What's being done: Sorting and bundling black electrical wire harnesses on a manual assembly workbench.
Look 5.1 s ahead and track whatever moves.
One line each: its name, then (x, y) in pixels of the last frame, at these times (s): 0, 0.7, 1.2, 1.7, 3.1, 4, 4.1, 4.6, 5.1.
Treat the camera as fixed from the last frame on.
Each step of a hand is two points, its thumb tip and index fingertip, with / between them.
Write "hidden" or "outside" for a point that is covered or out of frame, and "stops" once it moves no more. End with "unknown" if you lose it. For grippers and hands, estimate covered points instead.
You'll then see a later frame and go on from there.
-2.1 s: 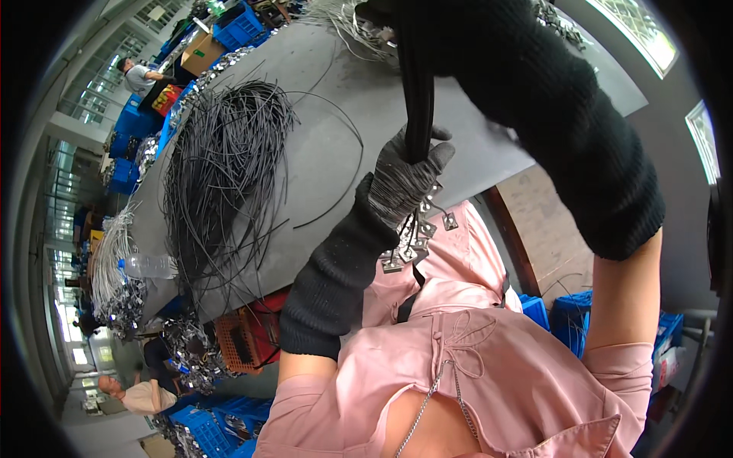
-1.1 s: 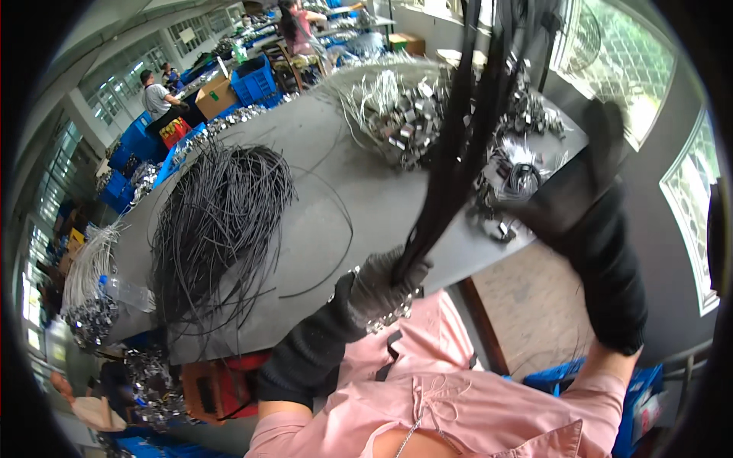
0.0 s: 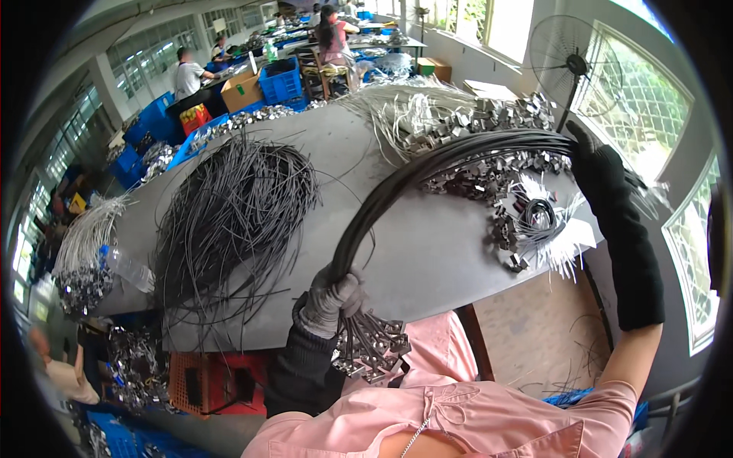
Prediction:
black wire harness bundle with metal clips: (424, 168) (397, 295) (404, 338) (397, 310) (348, 292) (339, 295) stops
left hand: (353, 275)/(363, 273) (393, 326)/(388, 312) (410, 372)/(419, 369) (411, 356)/(410, 334) (335, 311)/(339, 304) (331, 321)/(331, 289) (344, 316)/(337, 281) (503, 303)/(518, 288) (520, 308)/(532, 299)
right hand: (569, 145)/(565, 129) (403, 349)/(404, 344) (440, 368)/(440, 363) (433, 326)/(433, 320) (394, 308)/(374, 298) (403, 292)/(397, 286) (400, 289)/(394, 281) (439, 289)/(441, 276) (469, 295)/(472, 285)

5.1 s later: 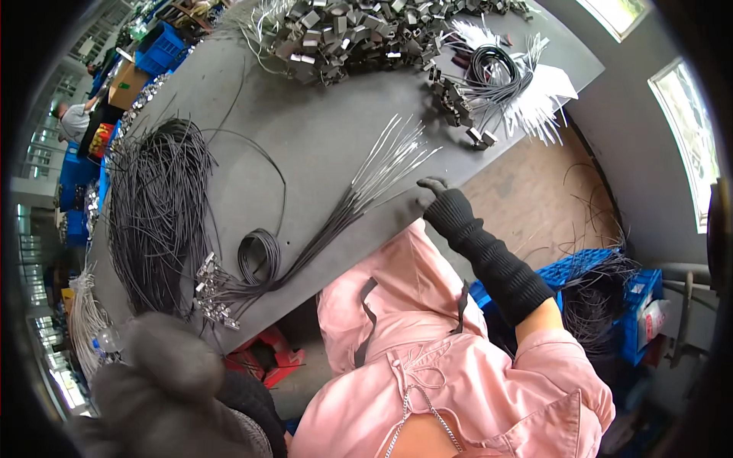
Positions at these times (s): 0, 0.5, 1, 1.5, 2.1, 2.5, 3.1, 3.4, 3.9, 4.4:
black wire harness bundle with metal clips: (263, 268) (263, 268) (263, 268) (263, 268) (263, 268) (267, 270) (249, 268) (245, 271) (254, 267) (267, 276)
white twist tie: hidden hidden hidden hidden (362, 255) (430, 223) (302, 200) (279, 232) (296, 243) (316, 254)
left hand: (446, 395)/(472, 383) (451, 370)/(473, 351) (335, 288)/(328, 292) (401, 271)/(410, 260) (353, 266)/(352, 255) (312, 258)/(304, 241) (308, 254)/(297, 238) (300, 240)/(309, 243) (306, 247)/(304, 237) (312, 256)/(313, 248)
right hand: (424, 203)/(424, 186) (505, 149)/(509, 150) (506, 143)/(508, 145) (441, 284)/(440, 281) (399, 288)/(395, 292) (433, 262)/(425, 265) (325, 250)/(326, 251) (321, 254)/(314, 254) (322, 261)/(324, 258) (304, 238)/(305, 233)

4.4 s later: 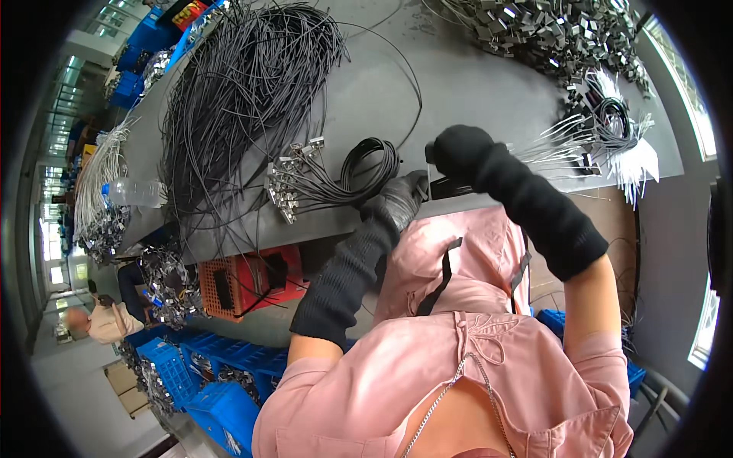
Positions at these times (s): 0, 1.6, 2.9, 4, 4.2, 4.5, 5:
white twist tie: (429, 183) hidden hidden (408, 173) (408, 173) (429, 193) (429, 191)
left hand: (418, 185)/(419, 179) (430, 195)/(429, 187) (418, 184)/(411, 168) (430, 195)/(434, 180) (428, 196)/(431, 187) (428, 193)/(423, 193) (420, 188)/(415, 183)
right hand: (438, 160)/(438, 157) (442, 195)/(442, 195) (434, 181)/(432, 180) (440, 191)/(443, 186) (438, 189)/(439, 184) (436, 201)/(439, 194) (433, 210)/(437, 211)

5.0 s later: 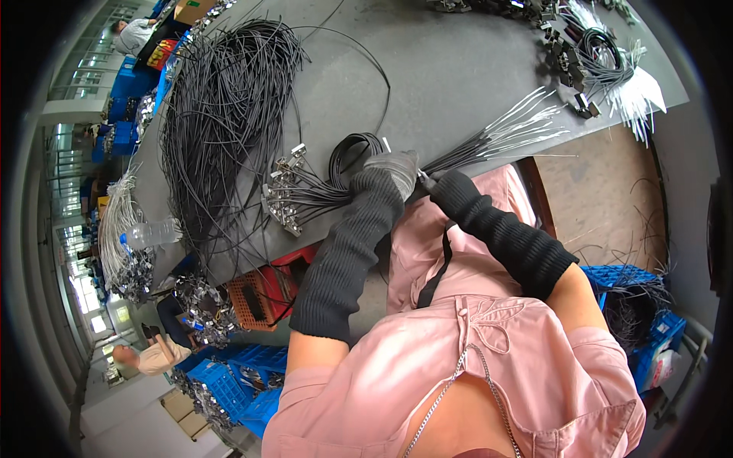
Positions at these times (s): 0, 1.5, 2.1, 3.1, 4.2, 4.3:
white twist tie: (417, 171) hidden hidden (422, 146) (412, 156) (411, 156)
left hand: (406, 170)/(401, 165) (415, 163)/(419, 153) (414, 167)/(414, 159) (414, 165)/(412, 164) stops
right hand: (424, 190)/(431, 189) (424, 173)/(422, 170) (426, 164)/(426, 163) (424, 174)/(425, 167) stops

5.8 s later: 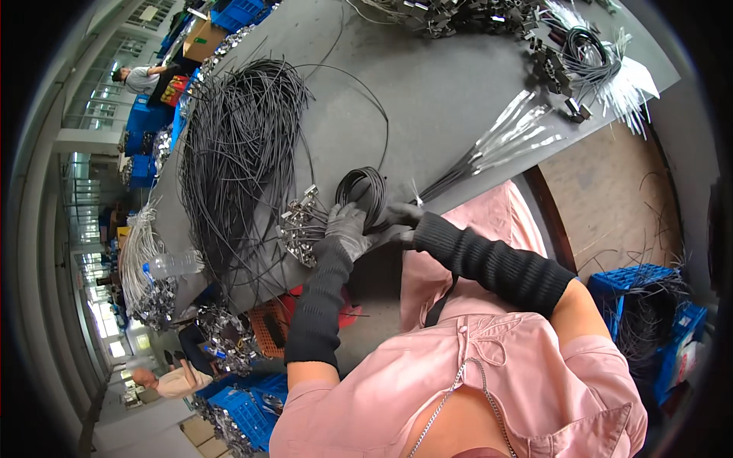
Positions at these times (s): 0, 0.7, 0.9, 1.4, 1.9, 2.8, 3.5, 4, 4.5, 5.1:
black wire harness bundle with metal clips: (366, 206) (283, 184) (357, 143) (511, 113) (600, 48) (581, 53) (583, 47) stops
white twist tie: (417, 199) (194, 109) (245, 64) (541, 19) hidden hidden hidden hidden hidden hidden
left hand: (375, 236)/(360, 213) (313, 189)/(300, 174) (393, 172)/(388, 140) (576, 168)/(543, 130) (430, 194)/(419, 178) (400, 260)/(398, 255) (377, 235)/(373, 234) (303, 205)/(297, 204) (360, 181)/(350, 171) (305, 201)/(297, 201)
right hand: (401, 239)/(391, 211) (374, 269)/(373, 181) (408, 230)/(436, 145) (532, 151)/(544, 127) (606, 65)/(601, 62) (580, 59)/(586, 57) (488, 140)/(484, 128) (469, 155)/(467, 143) (470, 160)/(468, 146) (473, 143)/(471, 124)

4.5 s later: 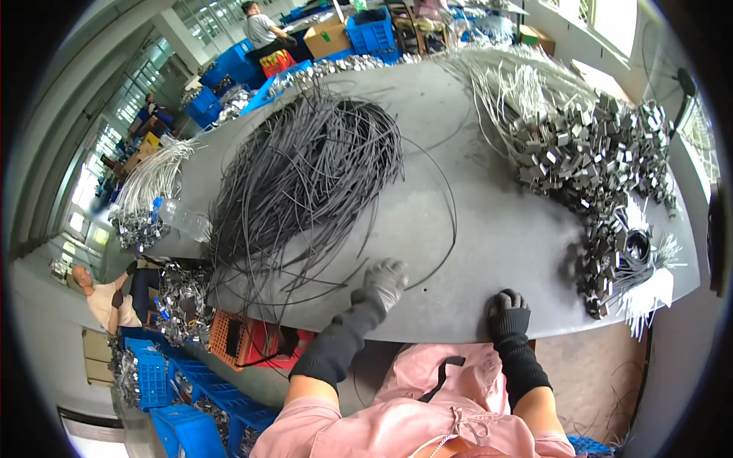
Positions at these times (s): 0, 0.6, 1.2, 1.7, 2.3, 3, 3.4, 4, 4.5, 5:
small bunch of thin black wire sleeves: hidden hidden hidden (350, 212) (495, 282) (445, 258) (410, 244) (448, 279) (519, 333) (474, 270)
single long curved black wire sleeve: (455, 235) (455, 235) (455, 235) (455, 235) (455, 235) (455, 235) (453, 241) (452, 271) (518, 330) (473, 265)
left hand: (403, 277)/(399, 263) (345, 261)/(336, 256) (358, 225)/(344, 226) (360, 207)/(358, 210) (479, 333)/(482, 324) (449, 281)/(455, 284) (411, 269)/(415, 273) (447, 293)/(452, 294) (488, 362)/(495, 358) (479, 270)/(491, 267)
right hand: (497, 308)/(502, 296) (507, 295)/(514, 279) (505, 297)/(514, 281) (506, 295)/(514, 281) (519, 289)/(487, 286) (498, 232)/(494, 222) (424, 292)/(419, 282) (438, 361)/(433, 355) (564, 273)/(539, 249) (515, 302)/(503, 279)

